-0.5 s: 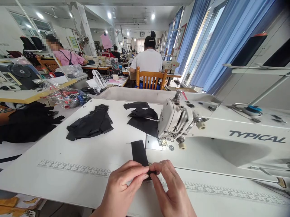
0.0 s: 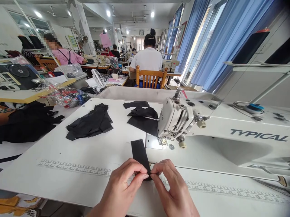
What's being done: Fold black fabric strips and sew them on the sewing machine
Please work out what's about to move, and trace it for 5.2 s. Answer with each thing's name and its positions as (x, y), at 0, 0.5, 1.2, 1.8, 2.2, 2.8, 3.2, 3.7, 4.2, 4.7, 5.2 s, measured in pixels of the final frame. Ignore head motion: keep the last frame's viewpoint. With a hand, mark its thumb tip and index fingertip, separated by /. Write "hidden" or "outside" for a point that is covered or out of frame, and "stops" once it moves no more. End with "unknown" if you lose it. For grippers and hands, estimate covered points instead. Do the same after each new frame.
black fabric strip: (142, 158) (143, 164) (144, 167) (142, 163) (142, 162) (142, 162) (142, 163) (141, 163) (141, 164) (141, 165) (137, 166)
left hand: (142, 172)/(144, 178) (145, 173)/(145, 176) (143, 181)/(138, 183) (142, 173)/(138, 181) (143, 176)/(145, 172) (144, 174)/(152, 173) (142, 173)/(148, 178) (143, 174)/(144, 179) (144, 170)/(142, 174) (143, 176)/(134, 177) (135, 185)/(134, 189)

